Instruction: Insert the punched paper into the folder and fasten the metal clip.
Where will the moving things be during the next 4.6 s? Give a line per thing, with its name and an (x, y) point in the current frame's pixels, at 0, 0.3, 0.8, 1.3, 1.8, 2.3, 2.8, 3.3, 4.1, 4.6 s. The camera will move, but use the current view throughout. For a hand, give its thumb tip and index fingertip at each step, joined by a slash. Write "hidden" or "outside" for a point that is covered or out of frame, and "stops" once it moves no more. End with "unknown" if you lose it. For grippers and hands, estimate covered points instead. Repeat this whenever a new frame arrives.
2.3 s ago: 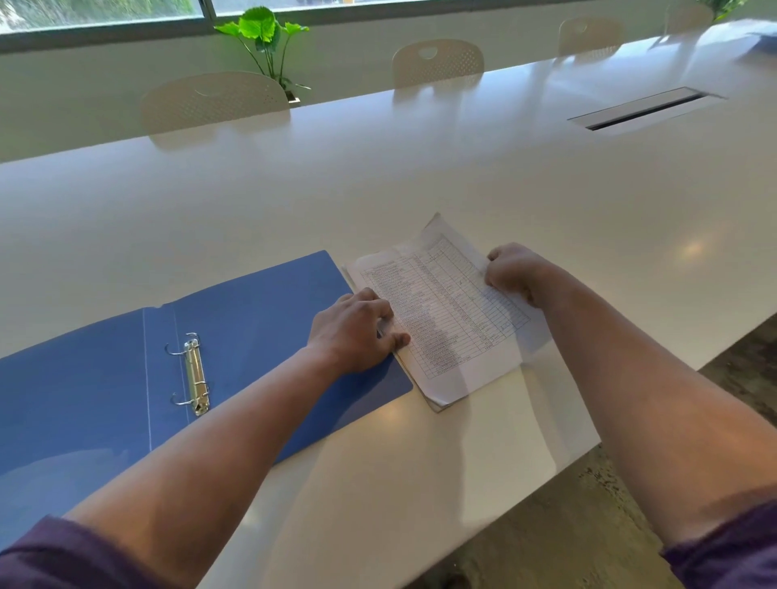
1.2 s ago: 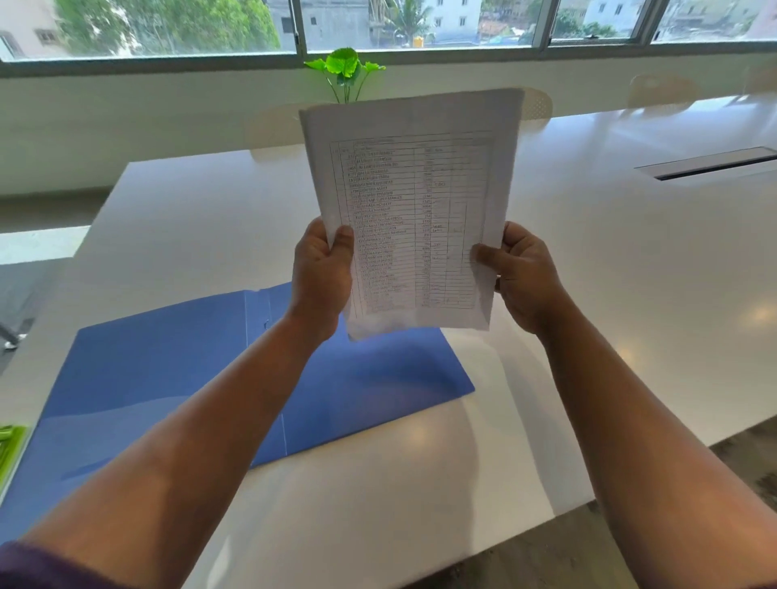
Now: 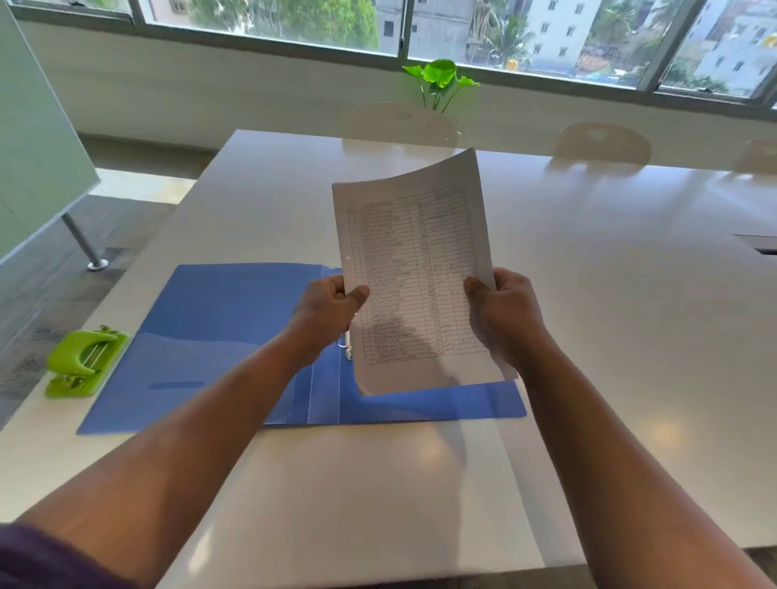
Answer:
stack of punched printed papers: (415, 279) (385, 294) (387, 296) (399, 297) (402, 301) (399, 290) (404, 290) (407, 318) stops
left hand: (363, 290)/(367, 295) (343, 321)/(344, 322) (354, 330)/(352, 327) (355, 331)/(354, 328) (353, 296)/(327, 267) (349, 291)/(350, 288) (356, 293)/(349, 289) (354, 300)/(350, 293) (354, 354)/(343, 343) (342, 352)/(334, 351)
right hand: (468, 277)/(457, 281) (453, 280)/(444, 287) (457, 281)/(450, 289) (464, 286)/(459, 293) (462, 291)/(455, 297) (461, 287)/(455, 295) (465, 290)/(458, 297) (463, 313)/(459, 314) (379, 340)/(372, 331) (367, 344)/(366, 346)

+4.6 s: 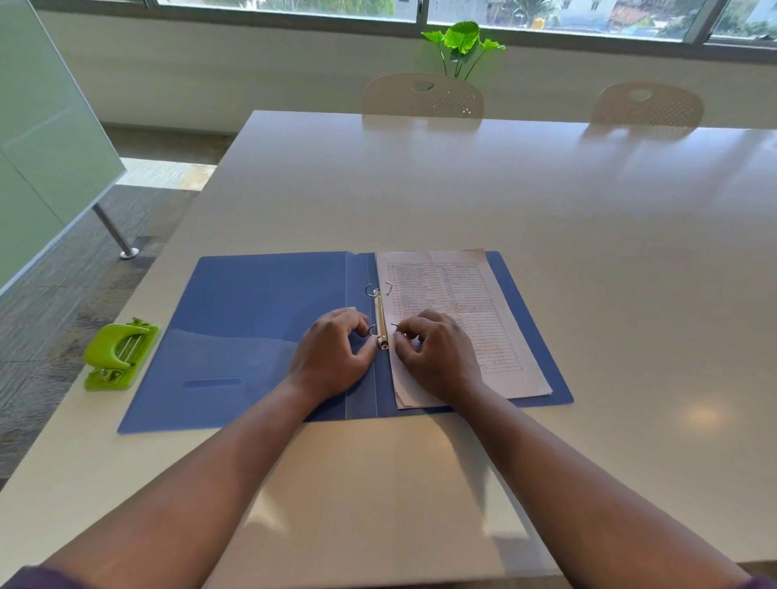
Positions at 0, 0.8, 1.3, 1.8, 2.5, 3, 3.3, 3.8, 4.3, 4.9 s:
stack of punched printed papers: (454, 322) (454, 322) (454, 322) (454, 322) (454, 322) (480, 303) (494, 306) (426, 291) (400, 328) (399, 320)
left hand: (373, 341)/(365, 340) (368, 337)/(370, 342) (384, 347)/(378, 334) (398, 336)/(390, 333) (427, 335)/(394, 301) (429, 337)/(396, 299) (431, 328)/(400, 304) (329, 280)/(337, 272) (274, 327)/(267, 314) (272, 331)/(259, 313)
right hand: (399, 334)/(397, 334) (399, 333)/(402, 341) (397, 337)/(397, 344) (424, 328)/(424, 326) (504, 326)/(545, 321) (508, 309)/(540, 291) (492, 281)/(483, 294) (382, 333)/(374, 332) (498, 331)/(539, 327) (494, 307)/(545, 273)

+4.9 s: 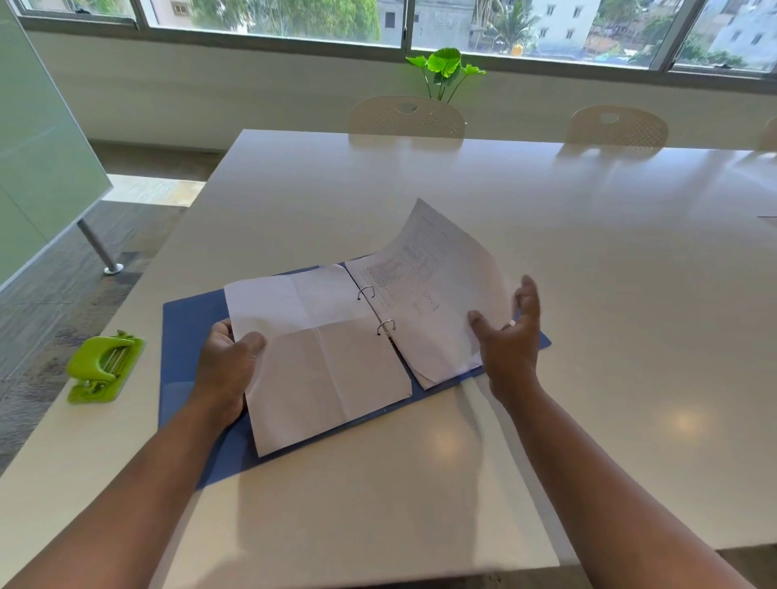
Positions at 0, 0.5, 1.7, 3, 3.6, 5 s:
stack of punched printed papers: (379, 322) (368, 327) (371, 335) (374, 331) (373, 321) (371, 336)
left hand: (260, 340)/(247, 323) (261, 326)/(272, 333) (259, 339)/(253, 335) (260, 343)/(252, 317) (266, 344)/(274, 334) (263, 337)/(259, 339)
right hand: (474, 314)/(520, 281) (390, 296)/(387, 286) (468, 337)/(523, 325) (471, 333)/(483, 306) (471, 269)/(471, 272) (442, 317)/(462, 319)

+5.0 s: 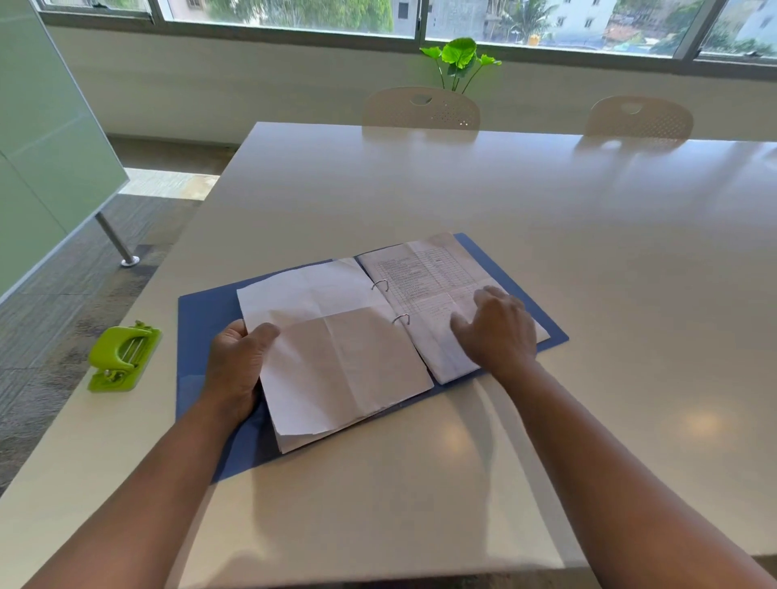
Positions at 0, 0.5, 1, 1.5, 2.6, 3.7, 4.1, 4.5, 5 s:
stack of punched printed papers: (386, 330) (389, 326) (392, 323) (384, 318) (385, 327) (364, 326) (328, 333) (318, 340) (312, 340)
left hand: (278, 330)/(274, 331) (273, 328)/(250, 321) (269, 334)/(245, 304) (273, 321)/(281, 323) (282, 331)/(266, 327) (277, 328)/(279, 318) (251, 296)/(284, 325) (273, 321)/(273, 321) (277, 325)/(279, 319)
right hand: (457, 312)/(477, 314) (481, 326)/(536, 328) (487, 296)/(525, 268) (395, 282)/(390, 274) (485, 323)/(536, 315) (424, 282)/(477, 227) (343, 342)/(336, 303) (316, 380)/(308, 355) (314, 435)/(313, 340)

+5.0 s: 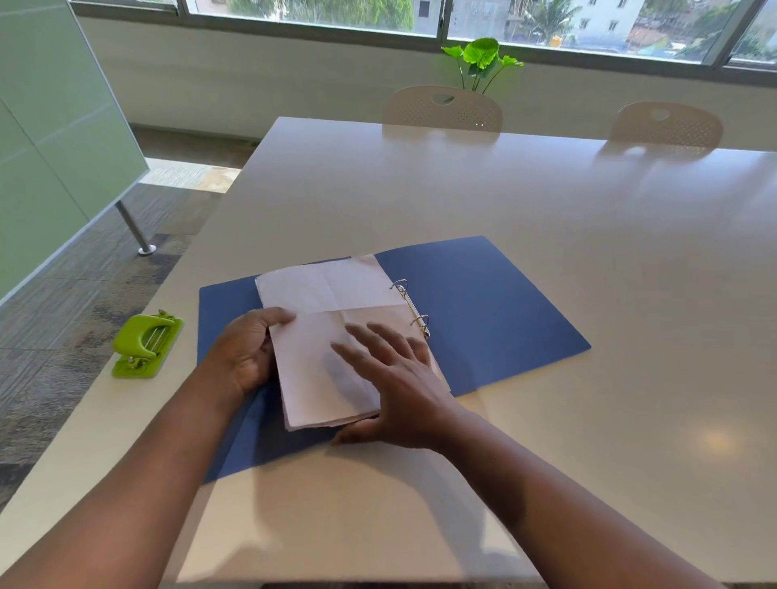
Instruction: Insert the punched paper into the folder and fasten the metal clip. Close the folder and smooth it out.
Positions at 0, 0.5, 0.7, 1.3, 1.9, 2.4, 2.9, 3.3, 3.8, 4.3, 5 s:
stack of punched printed papers: (340, 338) (358, 273) (432, 254) (483, 290) (490, 318) stops
blue ring binder folder: (380, 345) (380, 345) (380, 345) (380, 345) (378, 338) (387, 323) (387, 325) (388, 327) (388, 327) (390, 329) (386, 322)
left hand: (297, 320)/(299, 314) (330, 227)/(343, 233) (371, 235)/(380, 251) (432, 320)/(413, 300) (435, 330)/(419, 304) (419, 333)/(419, 292) (416, 333)/(417, 290) (409, 330)/(413, 290) (358, 304)/(340, 295) (301, 302)/(248, 288) (247, 261)/(231, 264)
right hand: (332, 432)/(334, 337) (418, 328)/(411, 287) (467, 298)/(457, 286) (509, 317)/(522, 301) (455, 317)/(453, 299) (422, 325)/(419, 323) (417, 324)/(421, 331) stops

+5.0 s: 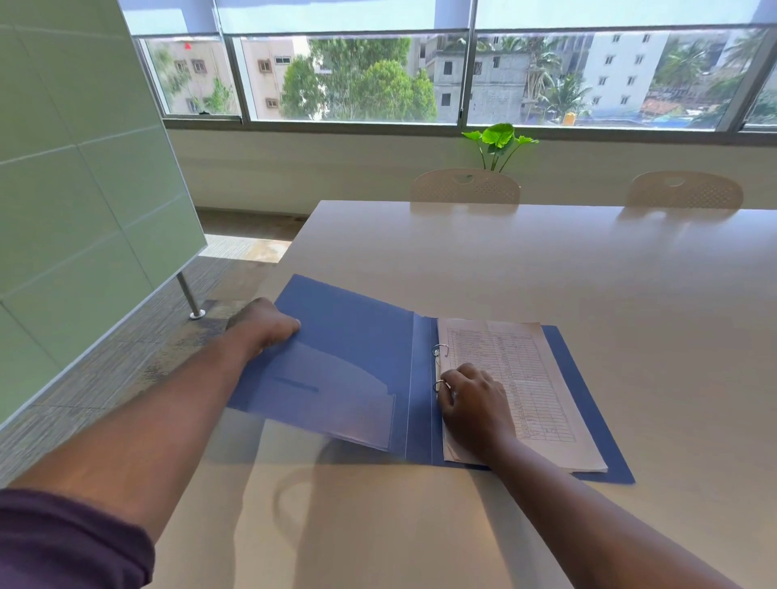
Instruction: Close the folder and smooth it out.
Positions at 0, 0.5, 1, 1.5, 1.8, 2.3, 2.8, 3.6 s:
blue ring binder folder: (415, 383) (424, 367) (502, 351) (517, 396) (513, 391) (447, 365) (424, 373) (424, 373)
left hand: (294, 327)/(280, 330) (326, 265)/(333, 265) (478, 329)/(468, 314) (491, 385)/(437, 340) (480, 374)/(459, 365) (409, 350)/(397, 340) (387, 356)/(368, 324) (408, 348)/(401, 320)
right hand: (446, 383)/(444, 390) (442, 387)/(441, 377) (557, 295)/(520, 303) (556, 389)/(589, 395) (537, 397)/(574, 394) (494, 353)/(518, 352) (473, 363)/(492, 362) (445, 345)/(461, 322)

